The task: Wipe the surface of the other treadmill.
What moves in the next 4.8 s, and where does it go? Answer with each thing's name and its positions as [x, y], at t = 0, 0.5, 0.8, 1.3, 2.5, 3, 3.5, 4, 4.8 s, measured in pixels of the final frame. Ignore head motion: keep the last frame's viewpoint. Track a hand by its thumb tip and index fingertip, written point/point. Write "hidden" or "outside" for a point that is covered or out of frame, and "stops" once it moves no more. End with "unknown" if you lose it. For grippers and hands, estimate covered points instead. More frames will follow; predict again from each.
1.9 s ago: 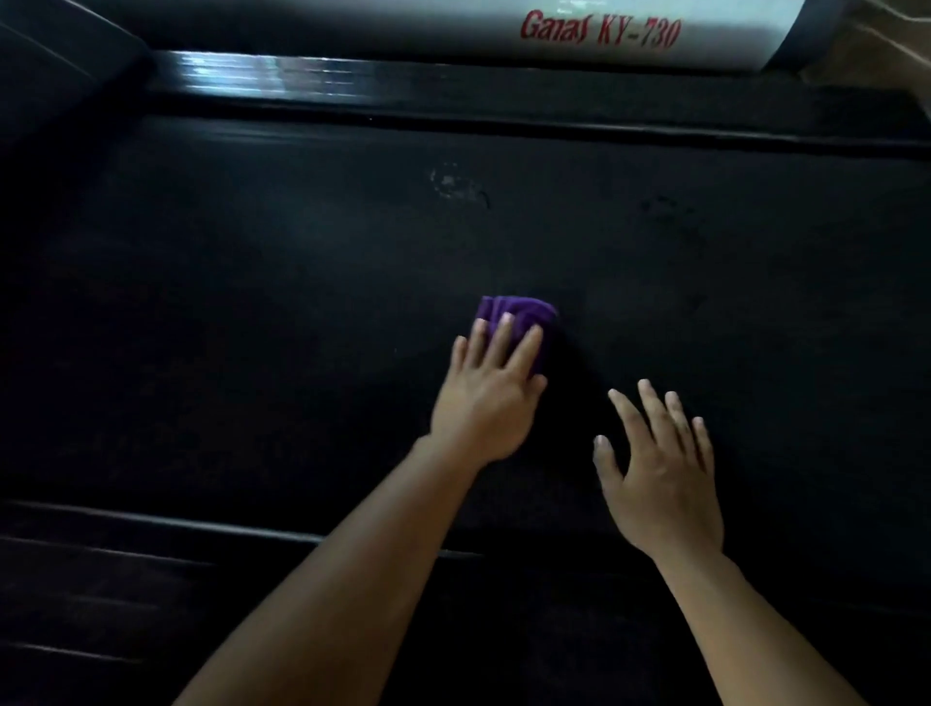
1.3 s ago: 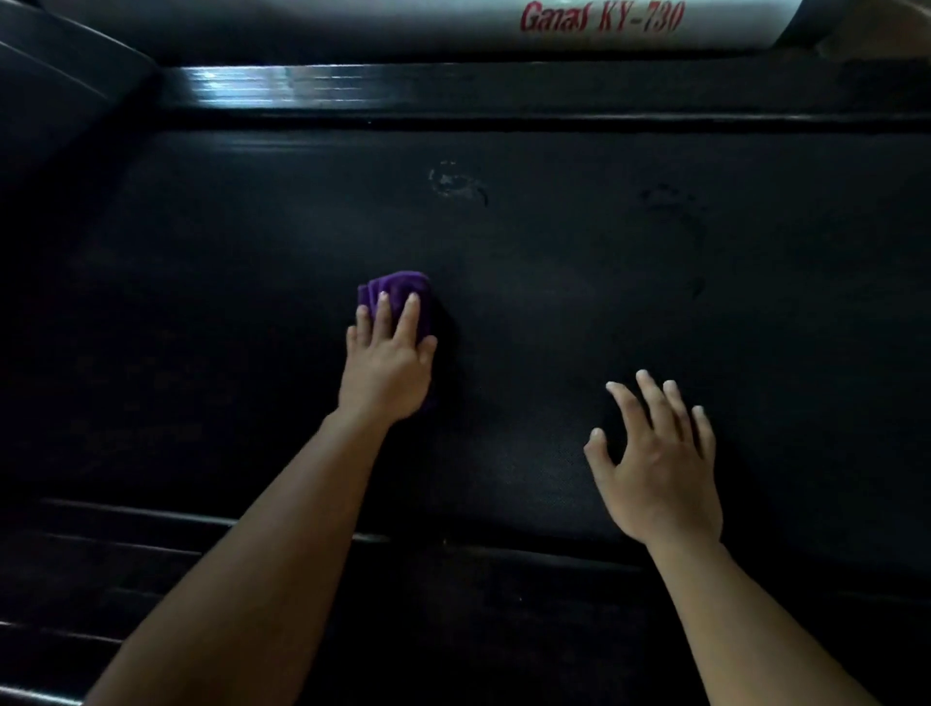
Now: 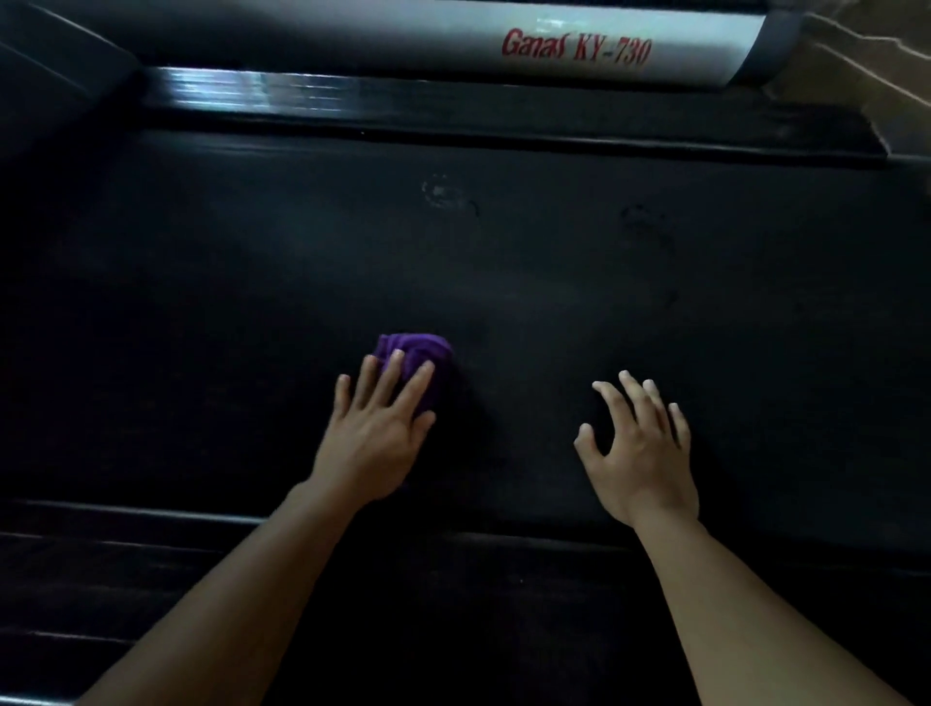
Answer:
purple cleaning cloth: [412, 367] [495, 336] [508, 383] [622, 354] [523, 377] [660, 371] [504, 310] [573, 393] [602, 403]
left hand: [429, 414]/[423, 363] [530, 377]/[519, 326] [523, 436]/[517, 378] [656, 403]/[633, 351] [547, 416]/[532, 367] [684, 421]/[676, 371] [537, 340]/[516, 299] [602, 446]/[584, 391] [625, 466]/[613, 405]
right hand: [585, 426]/[602, 385] [602, 421]/[607, 383] [693, 435]/[699, 388] [718, 424]/[719, 381] stops

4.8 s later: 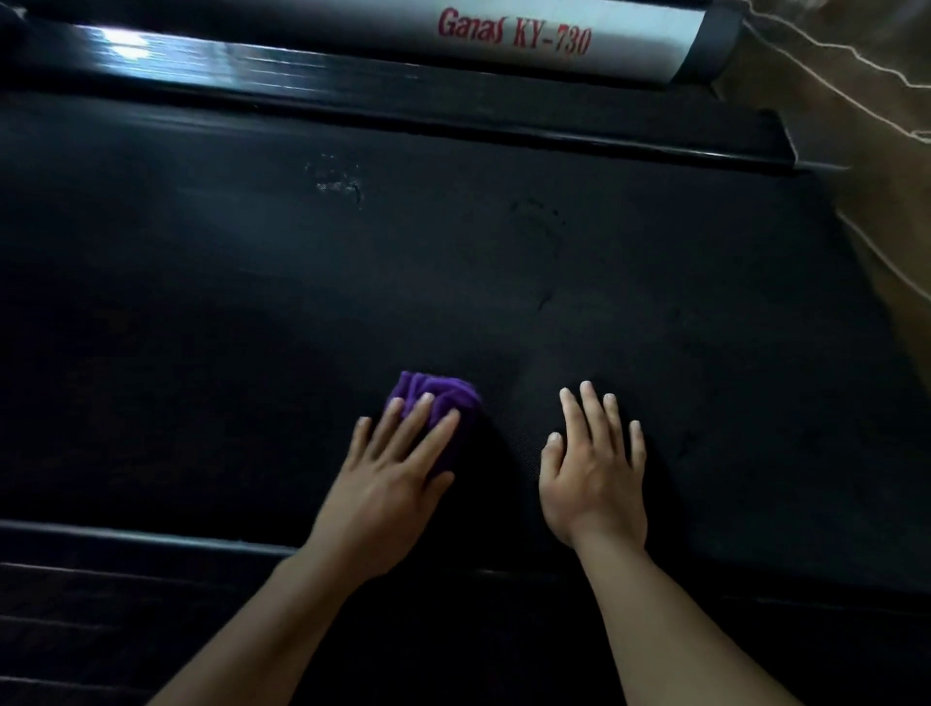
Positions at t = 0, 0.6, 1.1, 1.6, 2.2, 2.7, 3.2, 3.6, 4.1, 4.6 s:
purple cleaning cloth: [433, 408] [457, 344] [332, 348] [457, 404] [533, 325] [530, 398] [650, 341] [496, 382] [652, 399] [502, 316]
left hand: [446, 476]/[449, 410] [485, 393]/[479, 339] [359, 388]/[347, 338] [470, 464]/[473, 408] [561, 359]/[552, 312] [553, 454]/[539, 397] [678, 391]/[669, 340] [521, 432]/[509, 382] [678, 459]/[671, 404] [536, 350]/[515, 307]
right hand: [558, 435]/[570, 389] [557, 435]/[569, 389] [556, 435]/[568, 391] [559, 435]/[568, 389] [732, 451]/[737, 411] stops

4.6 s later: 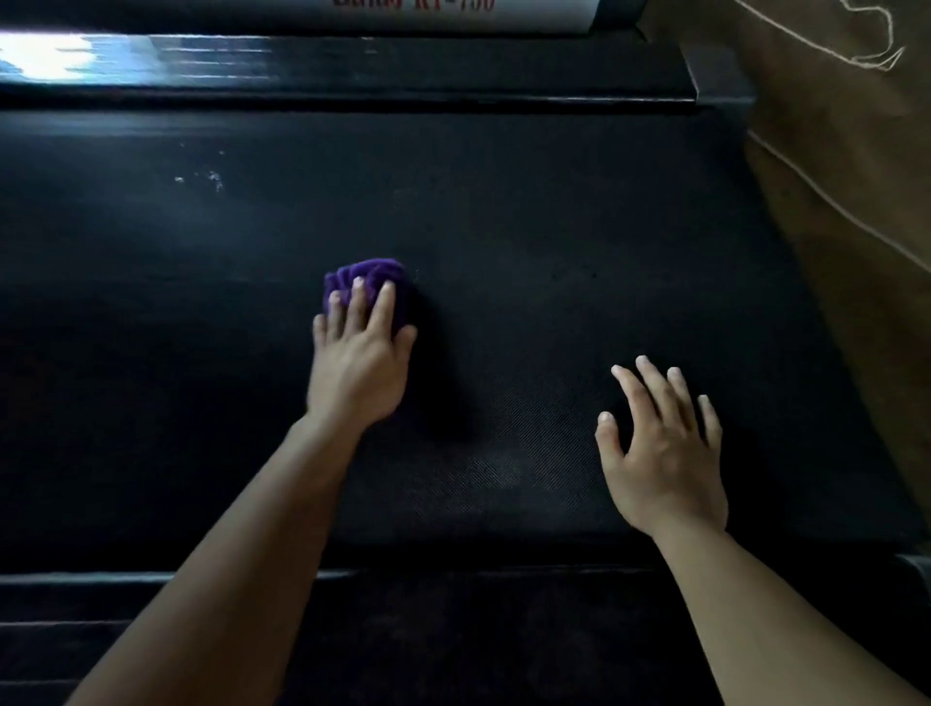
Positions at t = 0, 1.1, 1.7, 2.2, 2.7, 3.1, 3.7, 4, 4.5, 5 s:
purple cleaning cloth: [364, 297] [648, 393] [539, 299] [630, 419] [576, 253] [699, 389] [725, 314] [720, 415] [753, 346] [702, 333]
left hand: [404, 330]/[382, 285] [692, 449]/[674, 379] [576, 336]/[552, 289] [655, 480]/[642, 416] [611, 279]/[594, 239] [735, 442]/[718, 380] [770, 355]/[744, 300] [761, 472]/[737, 405] [799, 395]/[772, 335] [748, 372]/[718, 317]
right hand: [608, 414]/[621, 370] [784, 503]/[805, 451] [802, 522]/[812, 468] [801, 524]/[813, 463] [798, 527]/[813, 469] [797, 531]/[809, 471] [794, 527]/[809, 468] [800, 526]/[808, 469] [807, 524]/[811, 463] [795, 528]/[810, 466]

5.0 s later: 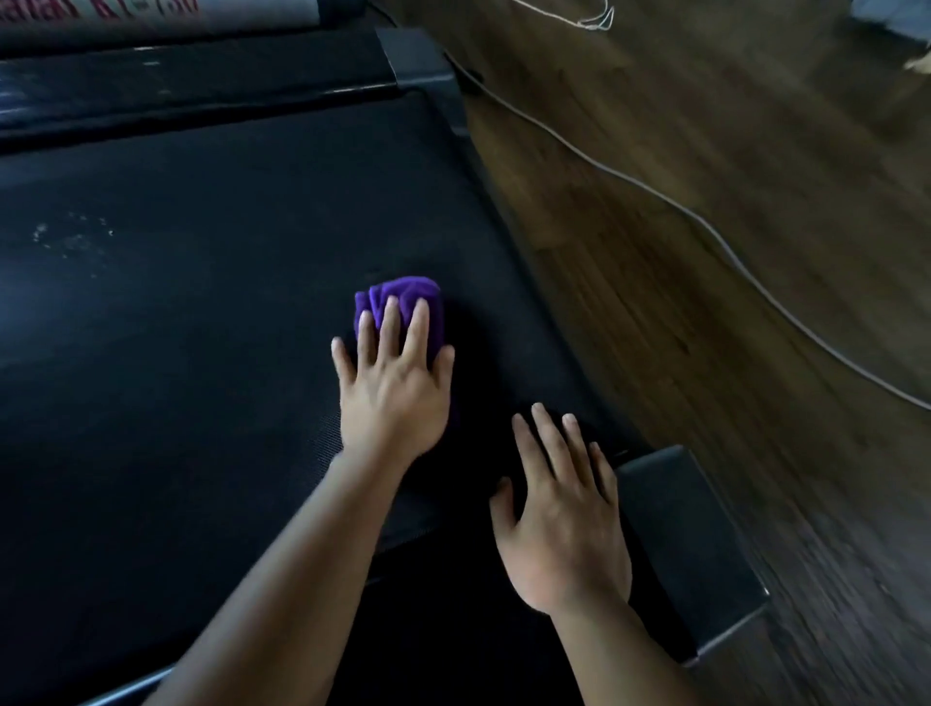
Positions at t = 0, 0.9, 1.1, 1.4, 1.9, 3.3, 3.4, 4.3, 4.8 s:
purple cleaning cloth: [399, 322] [402, 268] [480, 270] [449, 368] [434, 303] [600, 405] [577, 428] [550, 445] [479, 444]
left hand: [444, 348]/[415, 301] [430, 292]/[417, 242] [508, 303]/[503, 251] [461, 407]/[470, 346] [474, 331]/[455, 276] [597, 449]/[613, 400] [558, 470]/[590, 425] [529, 490]/[566, 445] [460, 472]/[492, 434]
right hand: [504, 485]/[518, 418] [505, 484]/[521, 420] [505, 483]/[519, 424] [505, 491]/[514, 429] [629, 504]/[660, 447] [624, 501]/[658, 447] [623, 499]/[658, 445] [625, 499]/[661, 443] [621, 504]/[648, 451]

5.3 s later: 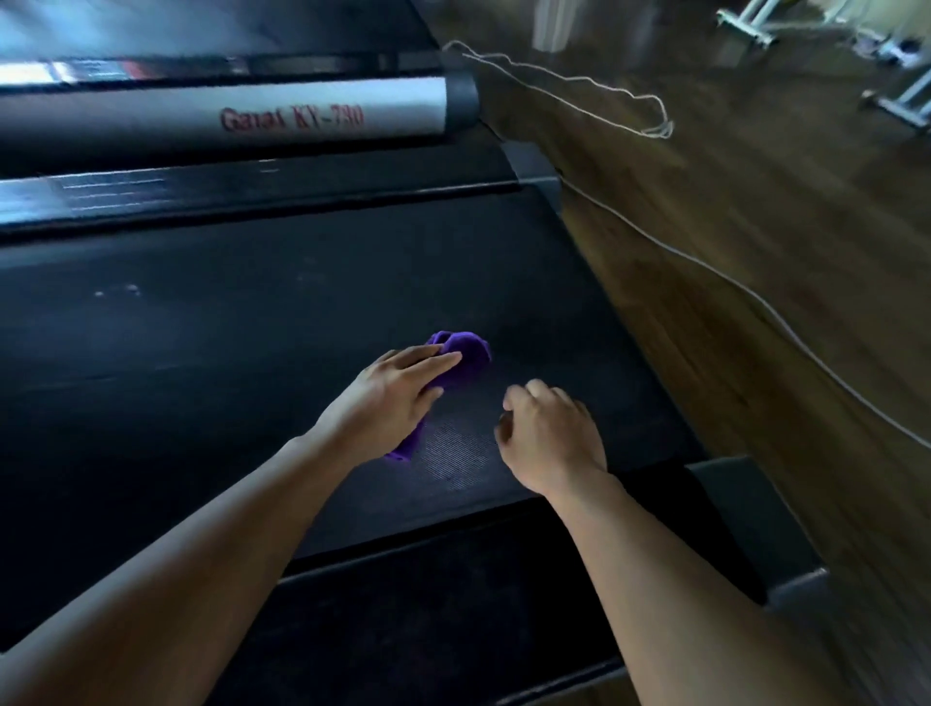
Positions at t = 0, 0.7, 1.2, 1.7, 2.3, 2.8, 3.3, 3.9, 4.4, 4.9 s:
purple cleaning cloth: [448, 370] [51, 381] [6, 372] [155, 284] outside [109, 344] [69, 299] outside [98, 382] [235, 311]
left hand: [435, 390]/[453, 354] [51, 398]/[56, 360] [33, 384]/[8, 353] [186, 296]/[170, 268] [37, 294]/[9, 278] [119, 375]/[130, 338] [95, 316]/[81, 289] outside [113, 411]/[101, 368] [264, 327]/[248, 296]
right hand: [501, 415]/[507, 404] [193, 363]/[205, 368] [202, 359]/[221, 327] [205, 354]/[216, 322] [206, 350]/[219, 318] [209, 352]/[221, 318] [210, 351]/[222, 319] [210, 354]/[223, 320] [224, 350]/[228, 326] [389, 329]/[401, 303]

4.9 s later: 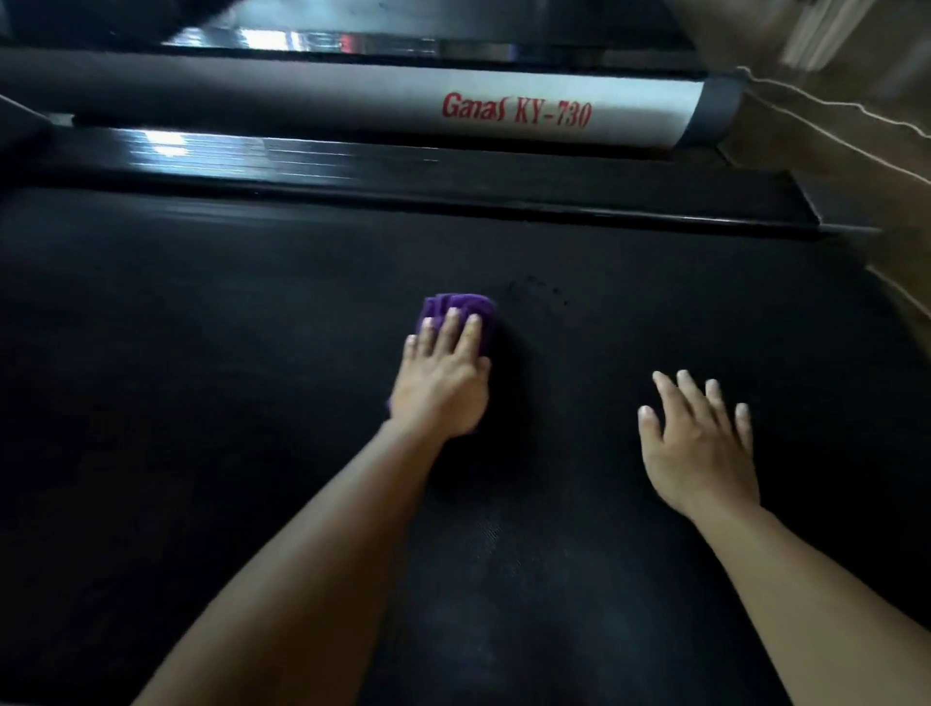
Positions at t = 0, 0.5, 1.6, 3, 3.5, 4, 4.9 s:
purple cleaning cloth: [454, 329] [446, 369] [409, 297] [515, 319] [531, 248] [499, 358] [783, 354]
left hand: [483, 357]/[471, 313] [461, 409]/[456, 357] [434, 322]/[423, 285] [508, 346]/[523, 307] [547, 268]/[544, 235] [504, 394]/[507, 347] [816, 391]/[807, 344]
right hand: [647, 407]/[661, 370] [650, 413]/[664, 372] [649, 413]/[663, 374] [648, 414]/[663, 374] [648, 414]/[663, 376] [650, 413]/[666, 374] [876, 479]/[906, 437]

